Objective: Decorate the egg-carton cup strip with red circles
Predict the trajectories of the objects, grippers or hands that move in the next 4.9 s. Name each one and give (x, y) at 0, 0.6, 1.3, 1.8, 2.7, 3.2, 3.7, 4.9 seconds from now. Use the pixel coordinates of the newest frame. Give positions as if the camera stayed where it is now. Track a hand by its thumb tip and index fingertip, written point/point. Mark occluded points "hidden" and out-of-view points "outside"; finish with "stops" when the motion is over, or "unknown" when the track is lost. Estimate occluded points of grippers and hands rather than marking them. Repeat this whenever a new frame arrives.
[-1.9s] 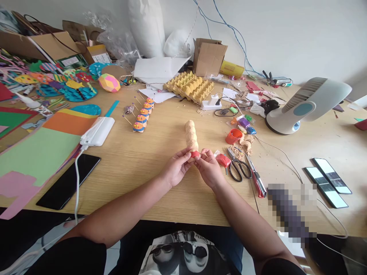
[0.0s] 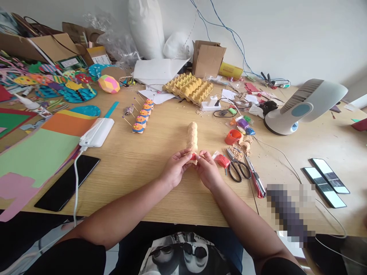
plastic packet of red clay: (222, 160) (222, 160) (222, 160) (217, 157) (197, 159) (197, 157) (196, 160) (196, 161)
left hand: (192, 154)/(190, 151) (193, 155)/(190, 150) (193, 164)/(193, 153) (189, 161)/(189, 151) (193, 158)/(197, 154) (191, 155)/(194, 152) (193, 157)/(194, 155) (195, 161)/(192, 160)
right hand: (197, 155)/(201, 156) (198, 154)/(201, 156) (198, 156)/(198, 155) (217, 157)/(216, 151) (196, 160)/(195, 153) (201, 157)/(202, 150) (199, 161)/(197, 152) (200, 164)/(198, 155)

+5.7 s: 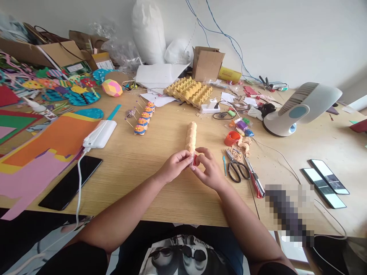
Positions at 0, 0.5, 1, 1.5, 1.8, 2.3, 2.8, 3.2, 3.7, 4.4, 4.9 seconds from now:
plastic packet of red clay: (196, 160) (196, 164) (195, 163) (197, 159) (198, 158) (198, 159) (200, 159) (197, 161) (198, 162) (204, 157) (199, 158)
left hand: (194, 157)/(192, 162) (197, 163)/(195, 164) (197, 163)/(192, 166) (196, 160)/(194, 166) (193, 162)/(194, 167) (189, 157)/(188, 166) (191, 157)/(190, 156) (194, 160)/(196, 157) (193, 159)/(194, 158) (189, 154)/(186, 145) (190, 158)/(189, 146)
right hand: (190, 168)/(197, 167) (189, 169)/(196, 169) (192, 167)/(195, 171) (194, 162)/(195, 168) (195, 163)/(192, 165) (190, 167)/(193, 154) (194, 164)/(194, 152) (192, 165)/(190, 152) (192, 165)/(190, 150) (196, 158)/(200, 150) (194, 161)/(195, 154)

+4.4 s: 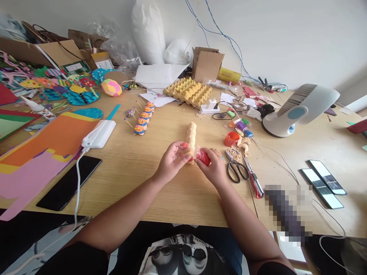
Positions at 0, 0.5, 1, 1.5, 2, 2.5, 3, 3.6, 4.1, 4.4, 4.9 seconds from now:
plastic packet of red clay: (203, 157) (199, 159) (197, 162) (198, 162) (212, 157) (214, 159) stops
small pinch of red clay: (185, 144) (187, 145) (189, 146) (188, 148) (192, 152) (194, 156) (194, 159) (190, 157) hidden hidden hidden
left hand: (189, 154)/(186, 145) (189, 158)/(188, 146) (191, 159)/(189, 145) (193, 160)/(190, 148) (185, 154)/(193, 153) (191, 157)/(196, 157) (193, 161)/(196, 159) (192, 162)/(194, 164) (188, 152)/(187, 151) (187, 151)/(186, 151) (186, 154)/(188, 155)
right hand: (195, 158)/(199, 150) (193, 161)/(194, 154) (195, 158)/(194, 160) (196, 157)/(197, 161) (202, 155)/(202, 147) (198, 155)/(197, 157) (196, 160)/(195, 162) (196, 161)/(197, 164) (200, 156)/(200, 155) (201, 156)/(201, 154) (200, 157)/(196, 154)

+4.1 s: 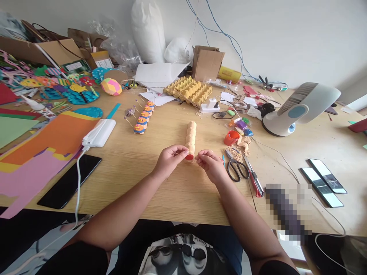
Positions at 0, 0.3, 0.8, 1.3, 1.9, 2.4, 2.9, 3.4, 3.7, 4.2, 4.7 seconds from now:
pale yellow egg-carton cup strip: (190, 141) (190, 141) (190, 141) (190, 141) (190, 141) (190, 141) (191, 140) (191, 141) (193, 141) (195, 135) (190, 136)
left hand: (188, 150)/(187, 150) (187, 150)/(186, 150) (186, 153)/(188, 154) (185, 154)/(187, 154) (182, 155)/(186, 156) (182, 155)/(187, 155) (188, 162)/(188, 148) (188, 160)/(190, 152) (190, 160)/(192, 151) (187, 149)/(189, 147) (190, 153)/(189, 145)
right hand: (200, 155)/(200, 154) (201, 155)/(201, 153) (200, 156)/(196, 153) (197, 160)/(190, 153) (197, 161)/(190, 153) (197, 161)/(190, 153) (197, 159)/(191, 153) (197, 156)/(197, 158) (198, 152)/(200, 159) (200, 154)/(199, 157) (196, 156)/(195, 159)

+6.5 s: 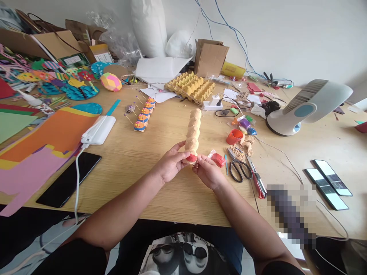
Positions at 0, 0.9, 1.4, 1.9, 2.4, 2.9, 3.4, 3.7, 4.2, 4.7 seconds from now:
right hand: (198, 156)/(196, 160) (199, 156)/(197, 160) (198, 156)/(196, 161) (200, 153)/(202, 159) (196, 157)/(203, 165) stops

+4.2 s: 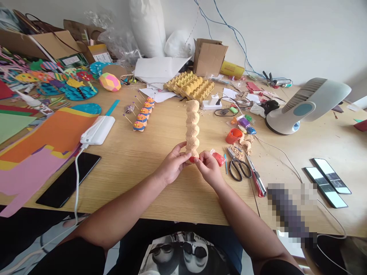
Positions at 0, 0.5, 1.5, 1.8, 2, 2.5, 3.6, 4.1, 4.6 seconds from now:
left hand: (192, 153)/(190, 143) (192, 152)/(190, 143) (192, 153)/(190, 144) (192, 153)/(190, 144) (193, 153)/(190, 144) (189, 150)/(188, 140) (187, 147)/(188, 141) (189, 149)/(191, 143) (192, 152)/(191, 144)
right hand: (193, 157)/(202, 163) (194, 158)/(202, 163) (196, 156)/(202, 163) (196, 156)/(202, 163) (196, 156)/(202, 163) (203, 153)/(202, 157) (206, 149)/(206, 151) (205, 151)/(204, 163) (202, 155)/(200, 162)

